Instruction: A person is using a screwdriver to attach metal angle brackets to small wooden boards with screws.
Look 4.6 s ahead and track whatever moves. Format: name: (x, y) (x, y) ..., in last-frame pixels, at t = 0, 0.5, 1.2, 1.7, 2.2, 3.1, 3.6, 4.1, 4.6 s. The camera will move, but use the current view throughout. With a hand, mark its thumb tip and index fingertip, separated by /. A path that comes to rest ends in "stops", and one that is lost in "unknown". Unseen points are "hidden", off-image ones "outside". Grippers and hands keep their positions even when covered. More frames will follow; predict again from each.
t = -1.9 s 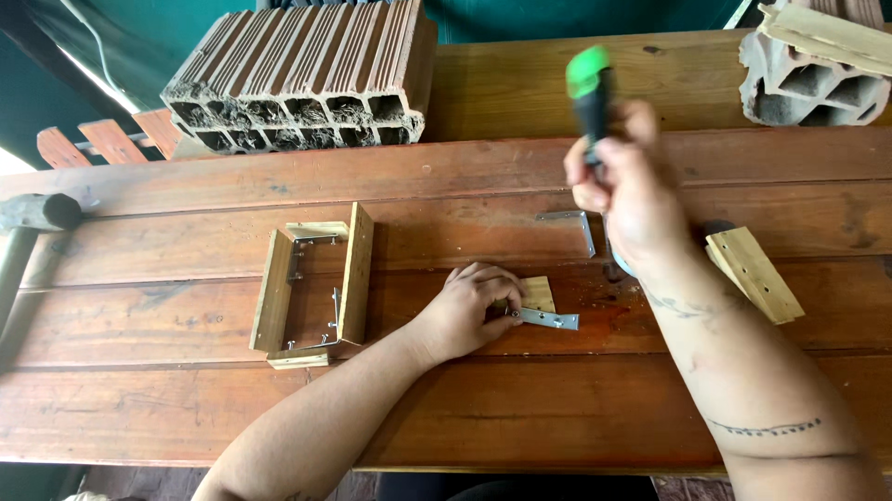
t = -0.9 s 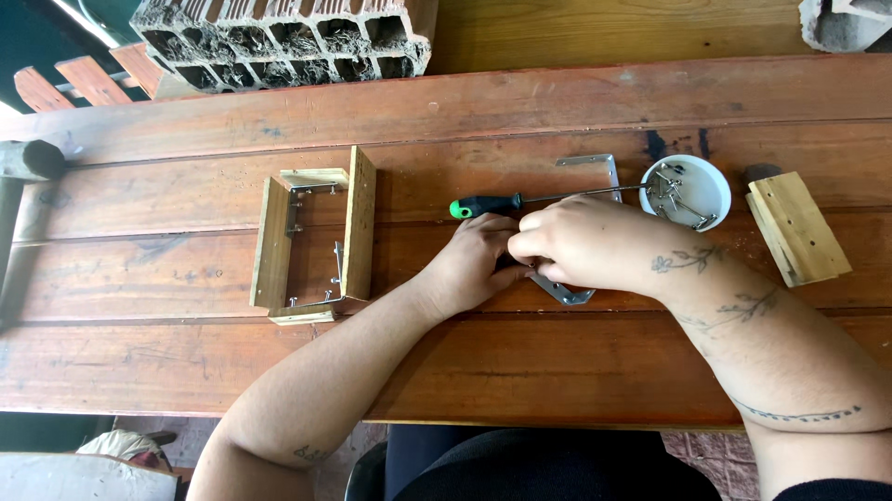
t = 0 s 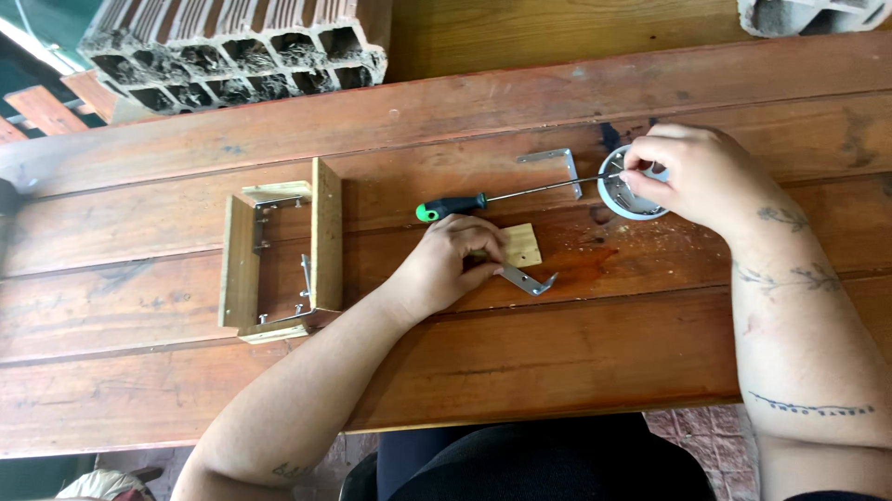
metal angle bracket: (527, 283) (527, 282) (526, 284) (517, 279) (538, 162) (506, 130) (504, 129) (498, 129) (495, 130)
metal angle bracket: (566, 153) (562, 153) (499, 127) (497, 125) stops
right hand: (631, 175)/(636, 174) (573, 159)/(581, 169) (523, 137)/(528, 140) (543, 280)/(542, 285) (568, 166)/(570, 162) (525, 161)/(516, 167) (519, 153)/(522, 162) (500, 141)/(499, 110) (500, 134)/(494, 104)

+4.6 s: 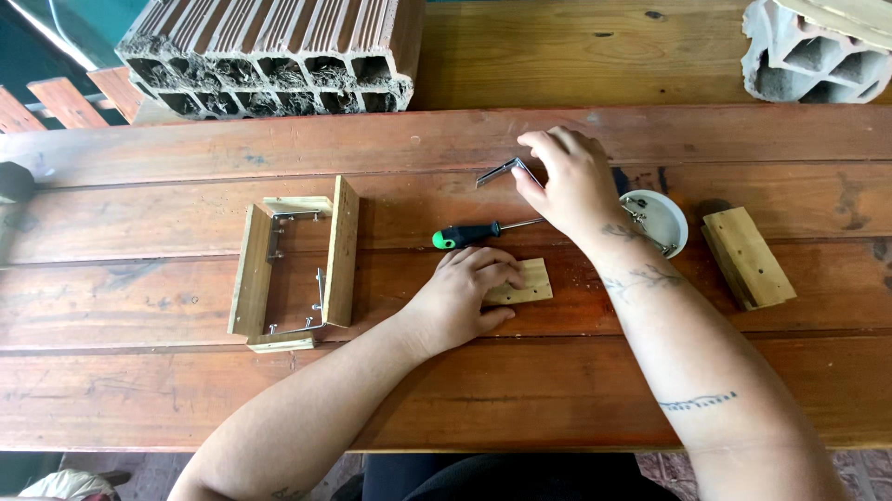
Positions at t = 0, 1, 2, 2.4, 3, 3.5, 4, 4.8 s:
small drilled wooden board: (520, 283) (538, 294) (777, 248) (746, 244) (750, 246) stops
L-shaped wooden board assembly with bracket: (340, 253) (340, 253) (340, 253) (340, 253) (340, 253) (340, 253) (344, 247) (389, 257)
left hand: (510, 317)/(515, 288) (517, 290)/(524, 277) (543, 347)/(555, 336) (538, 348)/(545, 341) (539, 364)/(553, 350) (556, 377)/(555, 365) (551, 430)/(544, 417) (532, 420)/(538, 407)
right hand: (520, 169)/(517, 141) (549, 312)/(540, 260) (756, 269)/(838, 264) (717, 269)/(770, 268) (722, 270)/(794, 256) (507, 291)/(517, 279) (366, 286)/(315, 268) (381, 275)/(353, 276)

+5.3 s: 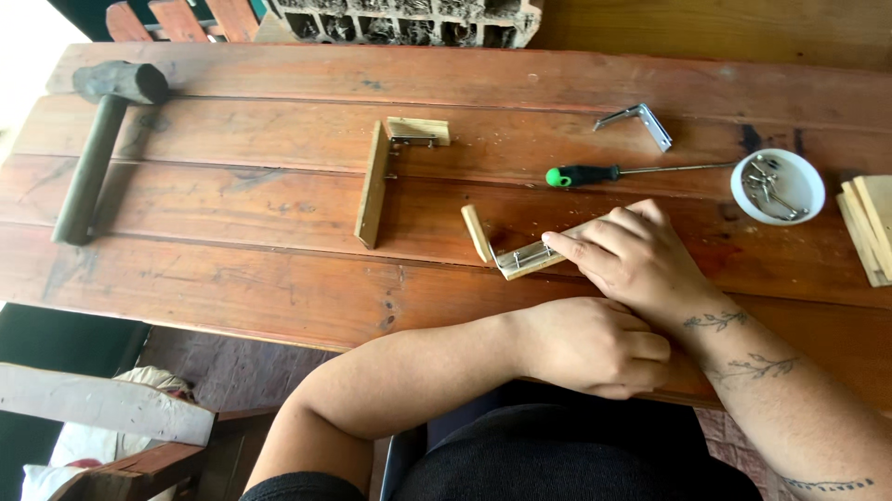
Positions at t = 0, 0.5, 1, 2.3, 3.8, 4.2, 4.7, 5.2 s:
green and black screwdriver: (602, 174) (602, 174) (602, 174) (710, 105) (737, 174) (767, 174) (787, 123) (786, 143)
L-shaped wooden board assembly with bracket: (560, 248) (628, 245) (636, 248) (645, 240) (626, 251) (609, 248) (620, 253) (623, 246)
metal screw: hidden hidden (627, 253) (627, 253) (636, 254) (671, 250) (672, 250) (679, 244)
left hand: (651, 388)/(650, 377) (630, 267)/(624, 215) (587, 240)/(581, 170) (590, 265)/(579, 206) (574, 275)/(560, 225) (575, 273)/(575, 222) (573, 271)/(580, 225) (583, 269)/(586, 221)
right hand: (573, 247)/(549, 241) (644, 248)/(629, 244) (639, 269)/(628, 247) (689, 122)/(720, 88) (679, 193)/(803, 81) (763, 170)/(749, 122) (816, 94)/(773, 81) (834, 99)/(758, 64)

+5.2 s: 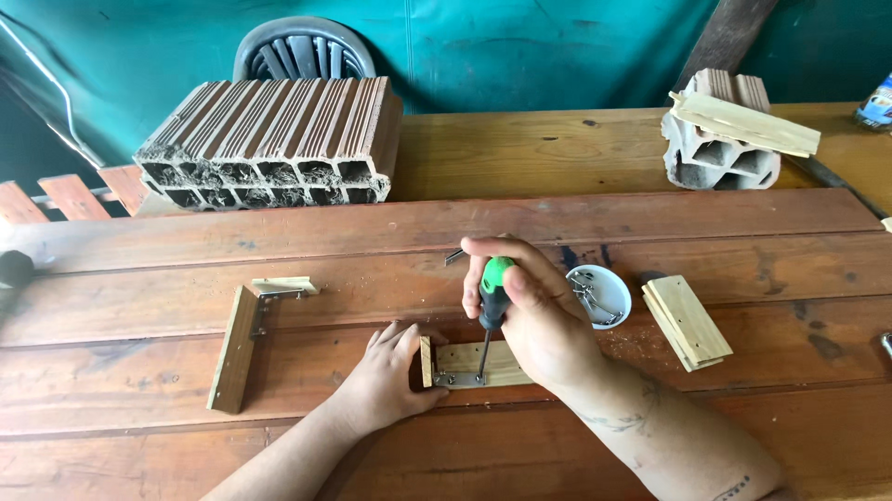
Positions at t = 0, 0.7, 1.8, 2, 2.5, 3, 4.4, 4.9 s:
green and black screwdriver: (492, 309) (506, 310) (499, 319) (512, 317) (508, 322) (515, 324) (497, 313) (498, 302)
left hand: (446, 395)/(440, 348) (454, 393)/(421, 324) (444, 400)/(422, 332) stops
right hand: (512, 275)/(467, 249) (513, 307)/(518, 269) (534, 307)/(479, 270) (534, 302)/(520, 268) (528, 298)/(497, 270) (540, 346)/(497, 286) (529, 310)/(477, 286) (530, 296)/(476, 279)

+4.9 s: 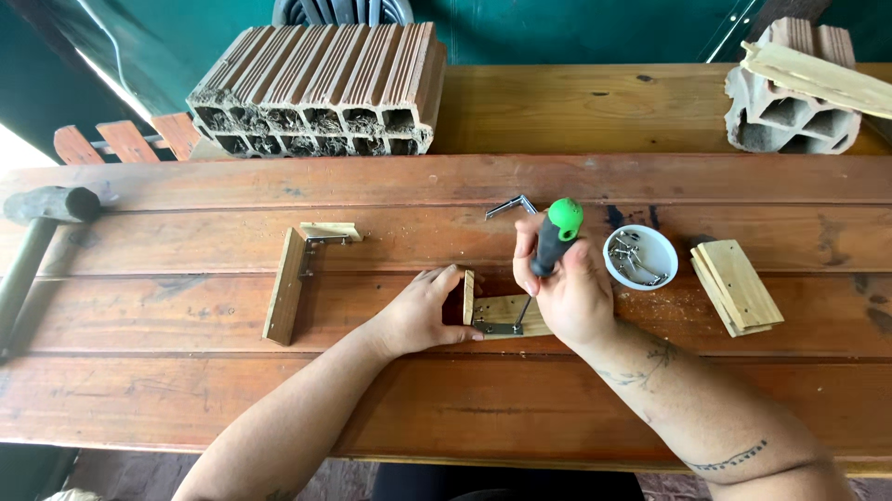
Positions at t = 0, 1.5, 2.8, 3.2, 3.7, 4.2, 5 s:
green and black screwdriver: (548, 250) (474, 262) (474, 262) (474, 262) (474, 262) (474, 262) (474, 244)
metal screw: (517, 327) (513, 329) (507, 324) (557, 288) (629, 251) hidden hidden
right hand: (584, 244)/(527, 226) (505, 345)/(510, 317) (509, 327)/(504, 319) (560, 289)/(557, 287) (636, 257)/(635, 252) (625, 246)/(623, 244) (481, 254)/(482, 239)

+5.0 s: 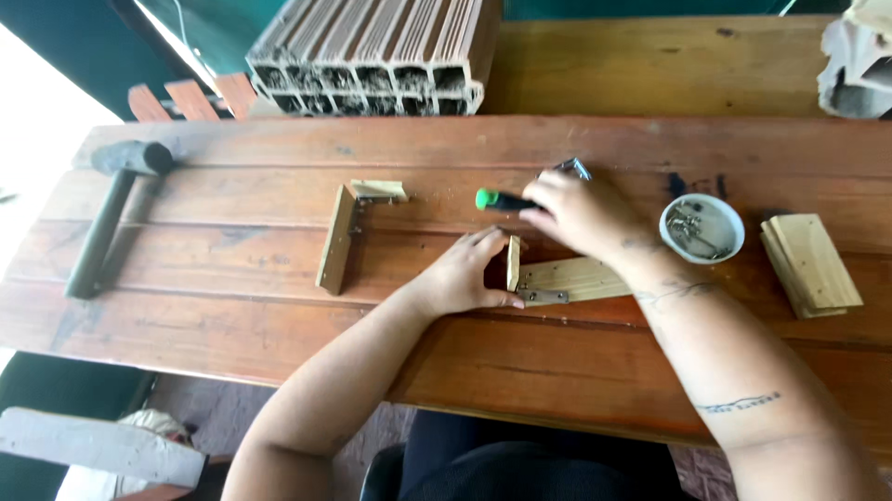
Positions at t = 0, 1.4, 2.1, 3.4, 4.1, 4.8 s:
green and black screwdriver: (523, 205) (585, 218) (563, 217) (571, 218) (559, 214) (571, 210)
right hand: (529, 215)/(531, 200) (561, 228)/(559, 234) (546, 192)/(540, 151) (594, 204)/(581, 172) (598, 189)/(533, 172) (600, 208)/(570, 156)

